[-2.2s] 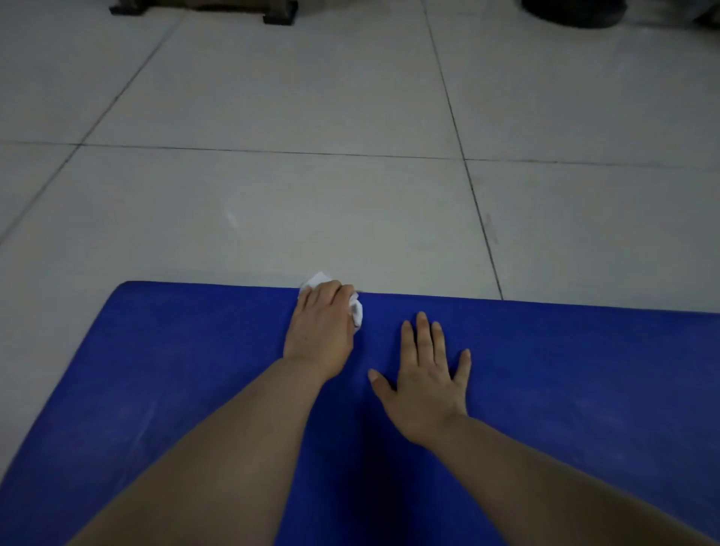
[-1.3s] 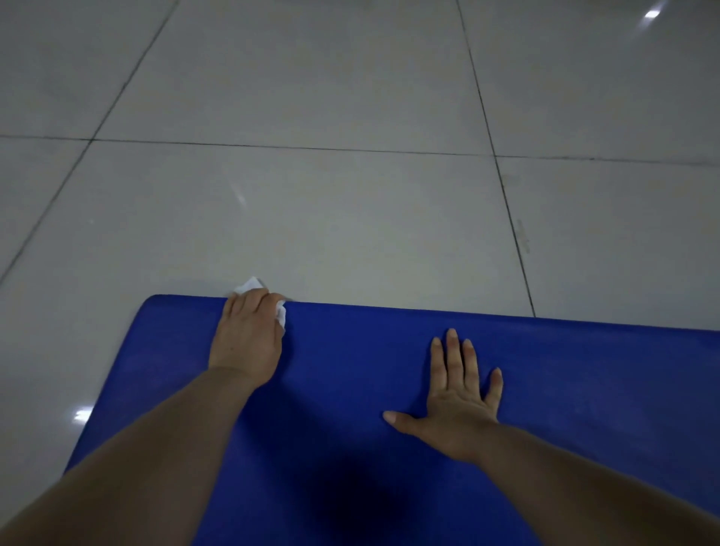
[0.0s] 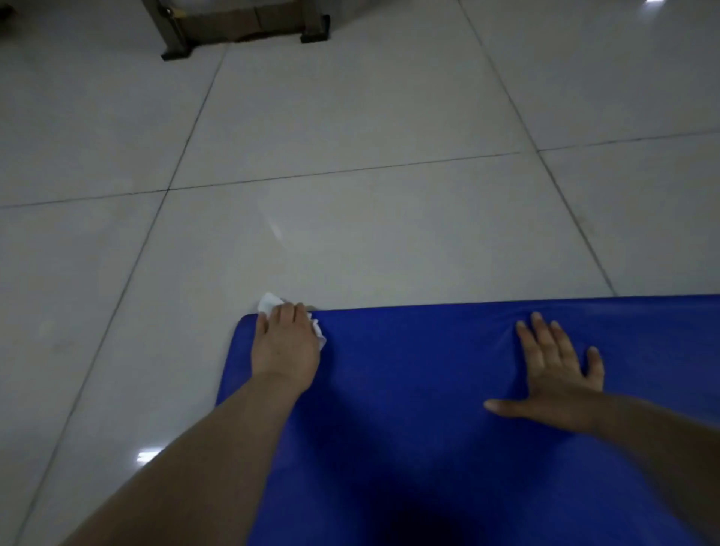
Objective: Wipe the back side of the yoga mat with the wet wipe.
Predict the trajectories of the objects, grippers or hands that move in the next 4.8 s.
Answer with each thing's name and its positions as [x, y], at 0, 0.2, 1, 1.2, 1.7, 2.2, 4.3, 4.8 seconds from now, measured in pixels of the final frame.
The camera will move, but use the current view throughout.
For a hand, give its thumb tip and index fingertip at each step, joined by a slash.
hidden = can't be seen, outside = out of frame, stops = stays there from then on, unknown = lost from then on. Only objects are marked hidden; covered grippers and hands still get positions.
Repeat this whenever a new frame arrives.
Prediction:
white wet wipe: [290, 314] [285, 316] outside outside outside outside hidden outside
left hand: [315, 327]/[301, 301] [310, 330]/[285, 296] outside/[190, 508] outside outside outside unknown
right hand: [476, 403]/[523, 317] [428, 382]/[470, 317] [208, 533]/[214, 463] outside outside outside unknown

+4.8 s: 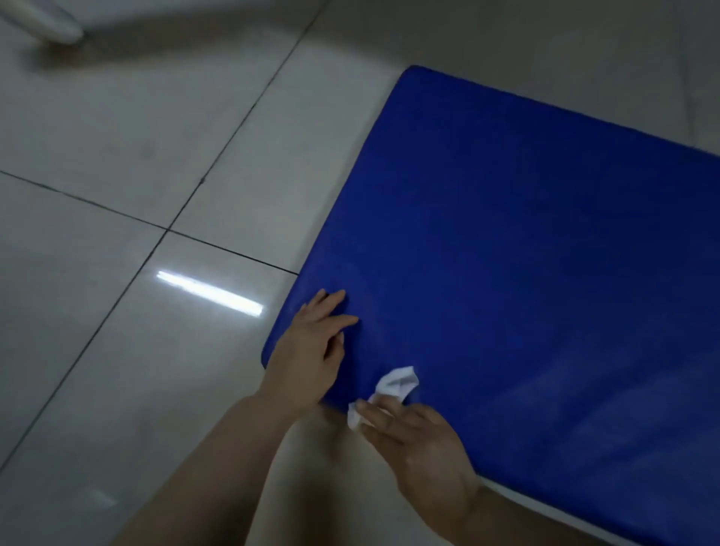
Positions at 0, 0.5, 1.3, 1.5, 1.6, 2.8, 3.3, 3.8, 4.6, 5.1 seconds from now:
white wet wipe: [388, 391] [342, 352] [458, 400] [469, 412] [485, 422] [660, 479] outside outside outside outside
left hand: [337, 330]/[354, 314] [337, 325]/[353, 312] [452, 358]/[459, 327] [456, 358]/[459, 322] [470, 358]/[475, 323] [655, 442]/[663, 394] outside outside outside outside
right hand: [378, 435]/[353, 426] [322, 431]/[308, 413] [425, 470]/[406, 439] [456, 460]/[438, 433] [479, 462]/[460, 430] outside/[617, 485] outside outside outside outside

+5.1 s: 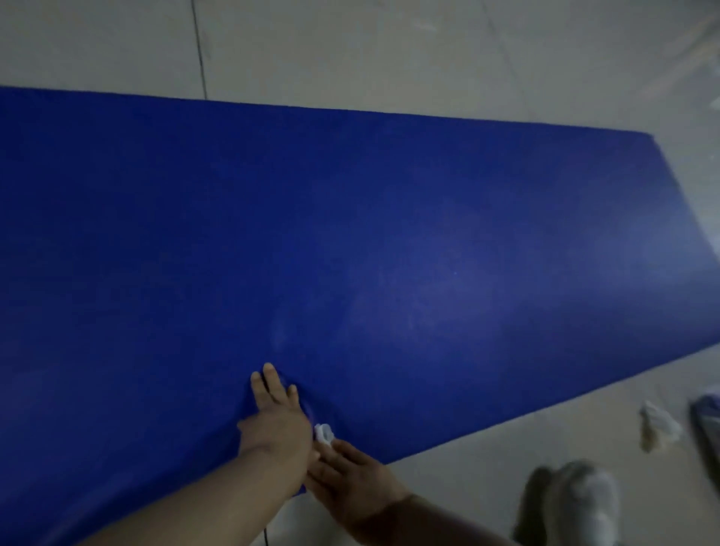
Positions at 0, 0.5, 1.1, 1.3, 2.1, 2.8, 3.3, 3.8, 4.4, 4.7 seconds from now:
white wet wipe: [324, 435] [316, 430] hidden hidden [501, 372] [512, 371] [498, 373] [509, 370] [506, 370] [496, 369]
left hand: [302, 421]/[294, 370] [324, 410]/[296, 367] [395, 403]/[390, 371] [441, 377]/[432, 341] [494, 372]/[479, 339] [496, 371]/[476, 339] [494, 376]/[478, 341] [504, 366]/[483, 339] [483, 388]/[475, 346] [536, 355]/[515, 331]
right hand: [317, 487]/[314, 492] [316, 484]/[295, 465] [407, 453]/[384, 441] [428, 446]/[413, 437] [524, 417]/[491, 402] [519, 407]/[493, 385] [520, 419]/[491, 417] [523, 413]/[487, 420] [526, 412]/[496, 396] [527, 420]/[505, 415]

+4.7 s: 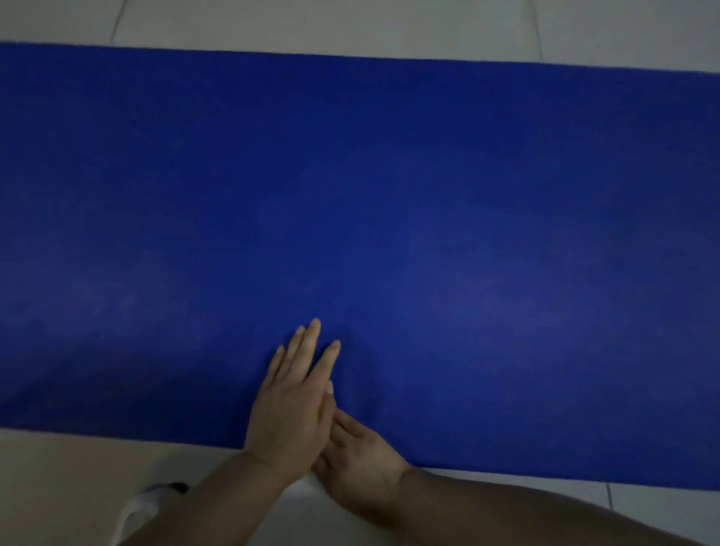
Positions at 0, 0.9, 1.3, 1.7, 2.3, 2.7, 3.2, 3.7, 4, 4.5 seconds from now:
white wet wipe: [330, 388] [516, 409] [535, 416] [569, 419] [698, 442] outside outside outside outside outside
left hand: [324, 379]/[332, 342] [496, 384]/[505, 350] [538, 387]/[536, 355] [532, 392]/[533, 360] [620, 413]/[607, 380] [666, 408]/[640, 380] [712, 401]/[684, 374] [719, 361]/[702, 330] outside/[708, 332] outside/[704, 332]
right hand: [322, 468]/[313, 449] [519, 473]/[490, 427] [544, 478]/[512, 437] [574, 494]/[544, 431] [697, 481]/[666, 437] outside outside outside outside outside

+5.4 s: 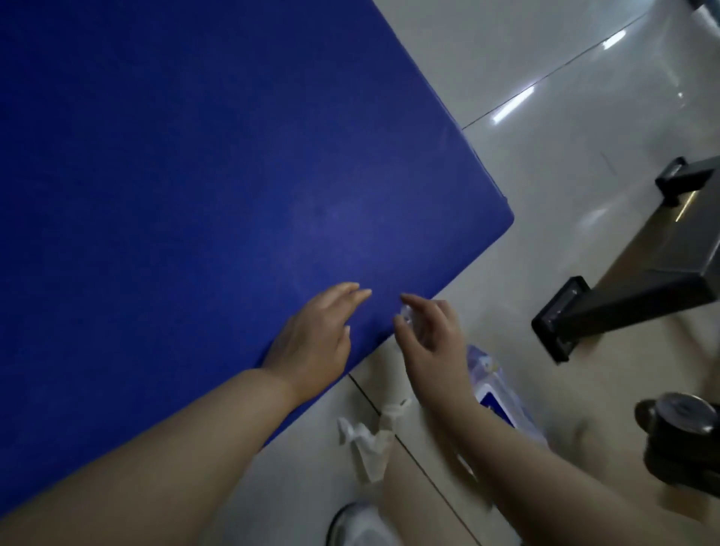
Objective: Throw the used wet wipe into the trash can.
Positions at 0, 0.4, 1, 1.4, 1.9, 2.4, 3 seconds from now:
white wet wipe: [406, 314] [397, 415] [408, 454] hidden hidden hidden hidden
crumpled white wet wipe: [371, 444] [365, 432] [377, 436] outside hidden hidden outside
left hand: [344, 322]/[367, 282] [356, 439]/[369, 378] [376, 486]/[389, 410] unknown
right hand: [393, 314]/[395, 298] [340, 450]/[392, 390] [419, 474]/[406, 426] unknown

